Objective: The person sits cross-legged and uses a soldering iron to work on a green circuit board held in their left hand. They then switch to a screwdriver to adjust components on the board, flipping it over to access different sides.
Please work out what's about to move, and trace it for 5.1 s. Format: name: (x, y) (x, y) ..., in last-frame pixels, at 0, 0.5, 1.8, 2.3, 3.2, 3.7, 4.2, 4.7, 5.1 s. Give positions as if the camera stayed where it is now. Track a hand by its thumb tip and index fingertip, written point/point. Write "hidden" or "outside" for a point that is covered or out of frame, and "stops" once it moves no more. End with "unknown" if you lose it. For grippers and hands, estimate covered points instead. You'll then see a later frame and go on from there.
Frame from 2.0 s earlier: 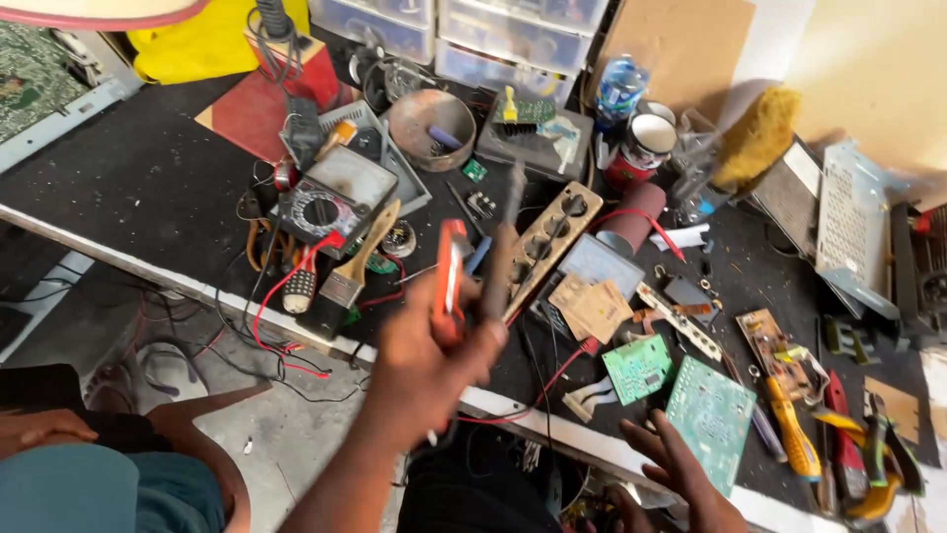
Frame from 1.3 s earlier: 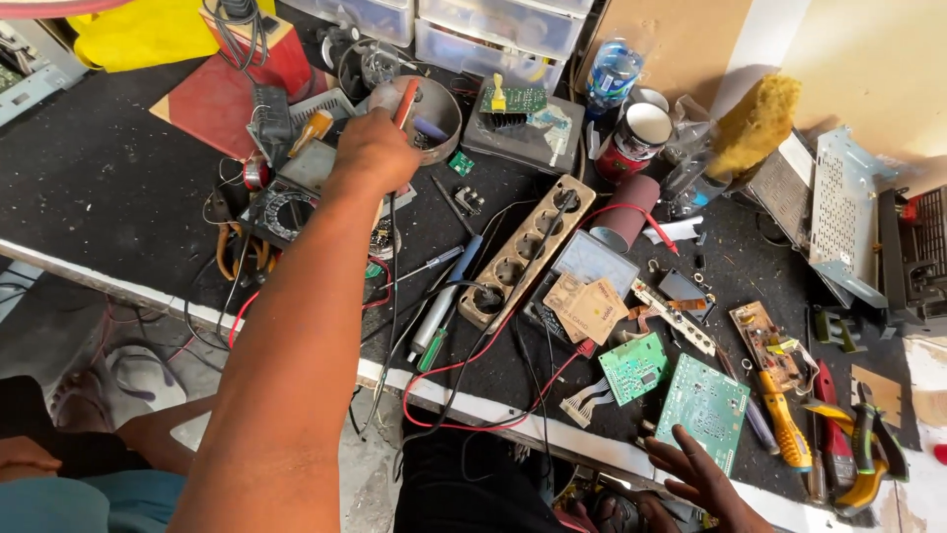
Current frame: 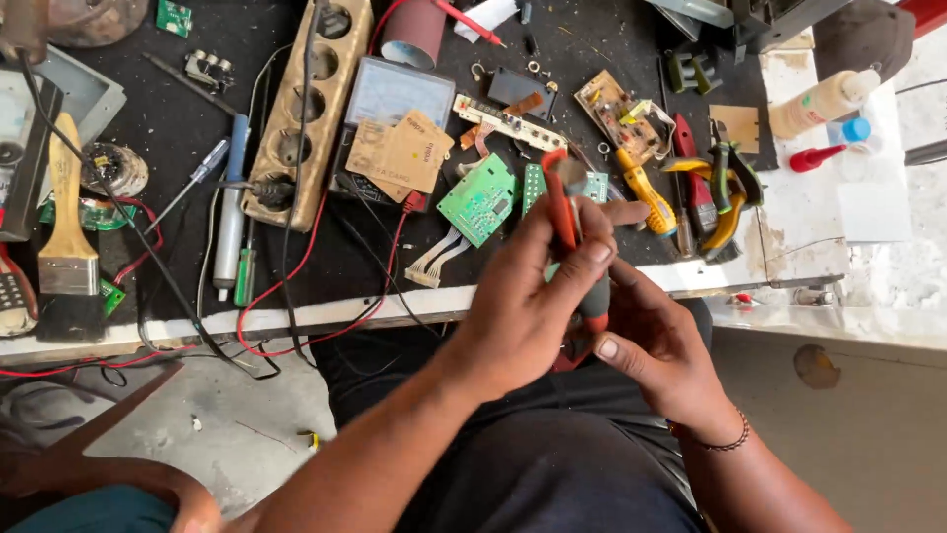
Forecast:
red and black pen-shaped tool: (577, 249) (652, 138) (400, 104) (417, 107) stops
large green circuit board: (562, 200) (562, 200) (562, 200) (559, 191) (568, 196) (595, 246) (577, 214) (588, 209) (586, 215)
purple-handled screwdriver: (618, 199) (618, 199) (618, 199) (618, 199) (701, 222) (675, 306) (640, 316) (616, 307) (602, 304)
small square metal shield cover: hidden hidden hidden hidden (542, 265) (527, 282) (535, 279) (558, 284) (551, 283)
left hand: (604, 247)/(603, 246) (580, 309)/(583, 226) (562, 272)/(545, 281) (548, 260)/(548, 201) (514, 238)/(529, 236) (531, 245)/(539, 220) (533, 233)/(543, 221) (557, 226)/(554, 225) (554, 229)/(553, 227)
right hand: (600, 340)/(599, 251) (658, 172)/(690, 131) (404, 162)/(390, 105) (636, 188)/(643, 158) (704, 249)/(693, 237) (638, 317)/(679, 221) (645, 334)/(628, 290) (624, 326)/(616, 297) (612, 327)/(602, 310)

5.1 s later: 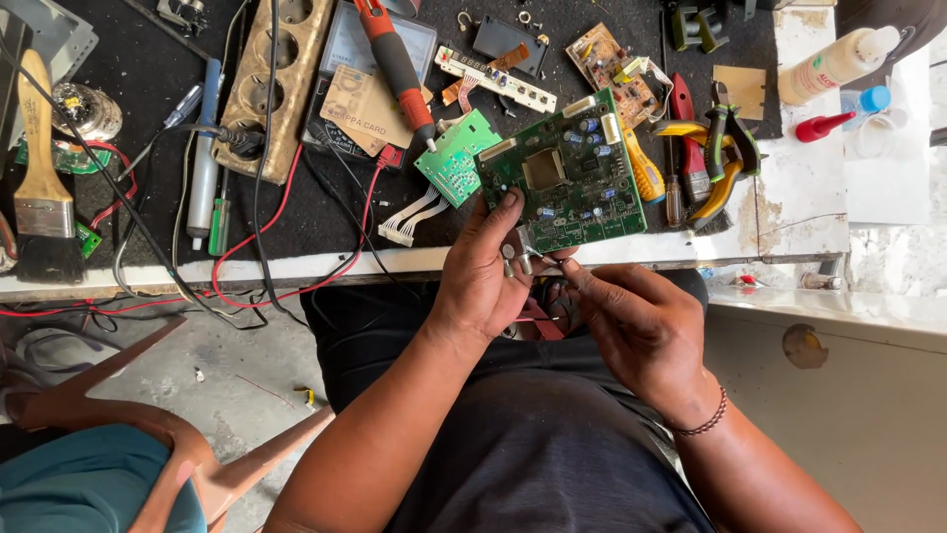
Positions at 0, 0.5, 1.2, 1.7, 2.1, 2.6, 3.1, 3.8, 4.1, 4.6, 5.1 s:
large green circuit board: (562, 178) (567, 174) (571, 183) (559, 171) (557, 168) (556, 170) (552, 191) stops
purple-handled screwdriver: (565, 268) (565, 270) (572, 268) (587, 268) (575, 261) (577, 254) (566, 256) (552, 247) (551, 256) (553, 254) (640, 244)
small square metal shield cover: (513, 244) (518, 244) (520, 250) (521, 241) (521, 236) (524, 232) (526, 241) (522, 237) (520, 237) (528, 240) (521, 224)
left hand: (519, 188)/(519, 185) (525, 189)/(527, 181) (535, 197)/(530, 195) (522, 178)/(513, 191) (515, 184)/(510, 194) (508, 186)/(512, 197) (520, 205)/(508, 197) (520, 216)/(514, 220) (524, 211)/(512, 217) (535, 258)/(496, 201) (522, 241)/(531, 185)
right hand: (575, 291)/(563, 273) (574, 283)/(564, 260) (581, 289)/(570, 277) (600, 287)/(586, 273) (592, 280)/(577, 263) (596, 276)/(580, 258) (587, 279)/(569, 261) (583, 273)/(558, 255) (571, 285)/(551, 255) (578, 260)/(559, 262) (607, 256)/(594, 208)

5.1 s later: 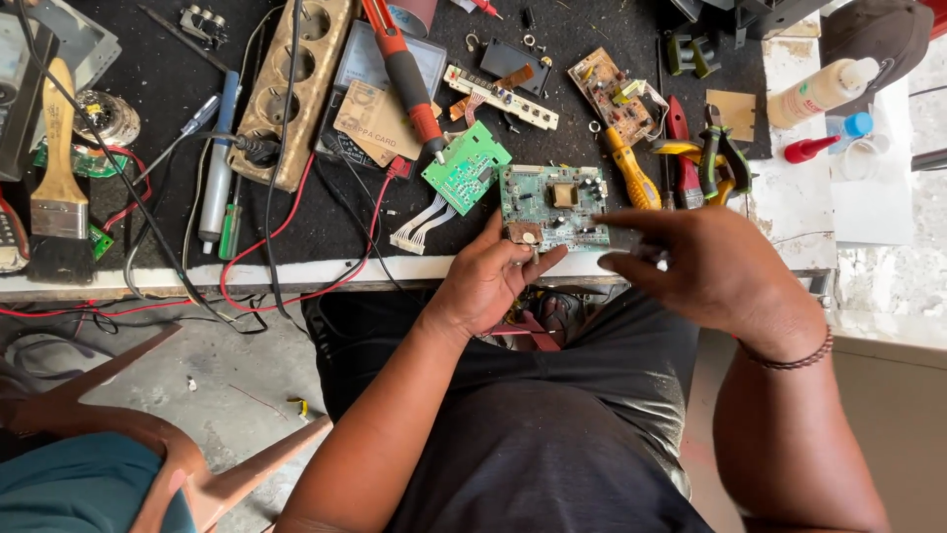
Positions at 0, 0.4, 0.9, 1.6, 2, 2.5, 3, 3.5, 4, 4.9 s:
large green circuit board: (553, 206) (554, 198) (555, 198) (559, 193) (571, 193) (566, 194) (566, 198) (564, 207) (566, 206) (565, 191)
purple-handled screwdriver: (644, 252) (548, 236) (550, 218) (568, 237) (579, 215) (627, 208) (630, 205) (643, 148) (615, 191) (563, 270)
small square metal shield cover: (525, 234) (520, 234) (522, 234) (533, 233) (552, 224) (576, 217) (580, 220) (610, 174) hidden hidden
right hand: (610, 266)/(598, 220) (539, 247)/(536, 220) (544, 231)/(546, 223) (538, 249)/(546, 220) (558, 221)/(561, 215) (587, 213)/(590, 215) (589, 217)/(599, 207) (620, 172)/(624, 163) (712, 1)/outside (541, 272)/(554, 230)

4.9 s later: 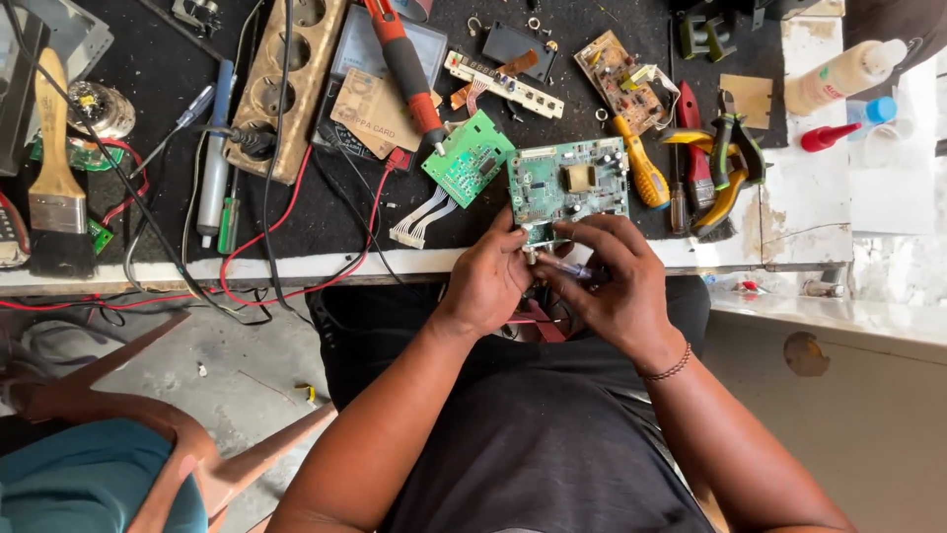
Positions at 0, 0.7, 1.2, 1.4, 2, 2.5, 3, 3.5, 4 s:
large green circuit board: (568, 184) (580, 187) (567, 173) (575, 174) (582, 179) (571, 187) (591, 192) (622, 175) (540, 239)
purple-handled screwdriver: (565, 266) (614, 282) (652, 255) (643, 251) (652, 248) (657, 245) (668, 242) (678, 245) (658, 273)
left hand: (522, 233)/(536, 187) (527, 238)/(543, 226) (539, 240)/(536, 234) (543, 246)/(543, 238) (546, 249)/(548, 229) (564, 274)/(557, 215) (580, 297)/(564, 215) (565, 260)/(545, 198) (572, 259)/(548, 193)
right hand: (543, 268)/(557, 225) (569, 278)/(583, 257) (600, 269)/(603, 245) (599, 266)/(591, 244) (609, 266)/(603, 256) (628, 263)/(611, 256) (638, 270)/(622, 253) (622, 247)/(623, 232) (591, 278)/(607, 246)

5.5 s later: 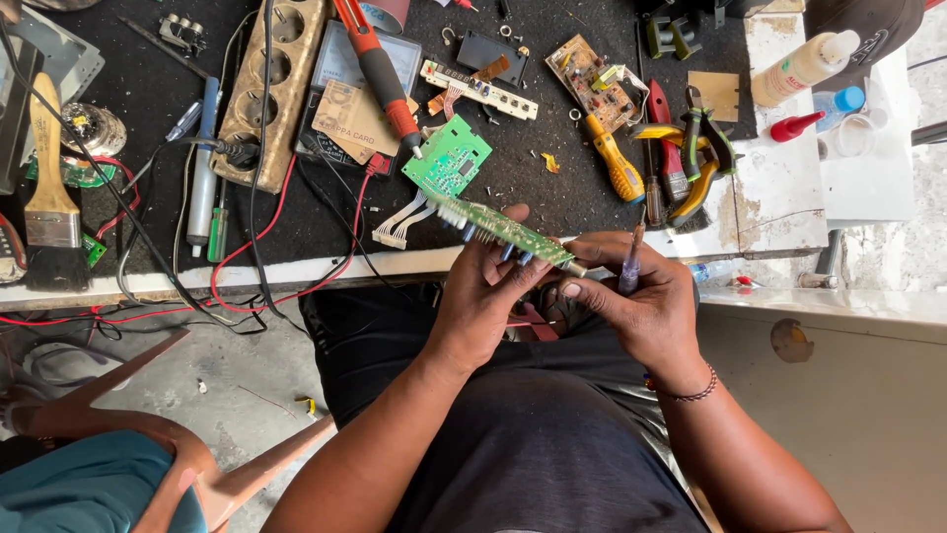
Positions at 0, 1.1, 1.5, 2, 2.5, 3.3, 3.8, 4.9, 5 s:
large green circuit board: (500, 231) (495, 262) (517, 218) (534, 192) (598, 200) (681, 233) (692, 239) (535, 257) (522, 233)
purple-handled screwdriver: (632, 261) (632, 247) (624, 248) (601, 246) hidden hidden hidden (635, 240) (652, 238)
left hand: (543, 262)/(524, 215) (497, 234)/(511, 202) (542, 269)/(534, 249) (579, 286)/(542, 235) (570, 290)/(546, 247) (565, 309)/(553, 302) (550, 319)/(551, 299) (593, 308)/(562, 272) (590, 293)/(581, 272)
right hand: (563, 279)/(578, 243) (564, 273)/(575, 243) (557, 272)/(580, 227) (572, 268)/(552, 246) (586, 281)/(566, 321) (616, 298)/(616, 329) (624, 306)/(626, 334) (596, 289)/(568, 227) (592, 283)/(574, 233)

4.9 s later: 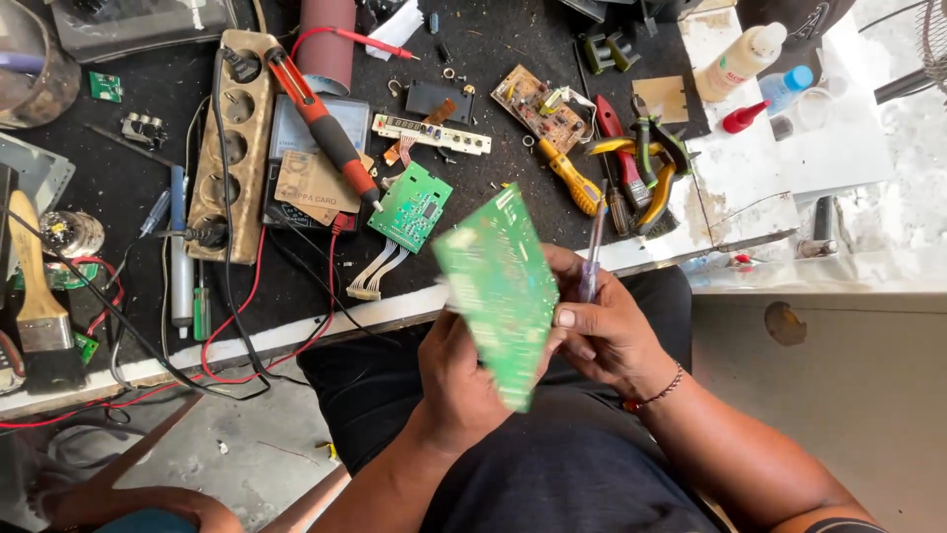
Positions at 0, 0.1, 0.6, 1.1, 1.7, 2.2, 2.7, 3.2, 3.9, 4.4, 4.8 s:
wooden-handled soldering iron: outside outside outside outside outside outside outside outside outside outside (487, 312)
large green circuit board: (499, 293) (481, 273) (503, 233) (497, 205) (491, 206) (491, 204) (492, 213) (495, 203) stops
purple-handled screwdriver: (592, 262) (604, 260) (636, 261) (585, 237) (556, 252) (563, 187) (517, 148) (526, 170) stops
left hand: (555, 340)/(519, 310) (547, 327)/(538, 307) (546, 303)/(546, 278) (517, 263)/(513, 254) (501, 254)/(500, 270) (500, 267)/(490, 259) (482, 271)/(481, 269) (472, 288)/(467, 258) (18, 88)/outside outside/(27, 321) (495, 390)/(468, 362)
right hand: (560, 317)/(529, 257) (553, 313)/(533, 264) (562, 318)/(575, 281) (534, 275)/(559, 247) (535, 274)/(555, 249) (569, 215)/(578, 190) (524, 172)/(526, 146) (536, 199)/(544, 178) (536, 297)/(531, 273) (544, 333)/(541, 304) (514, 397)/(496, 350)

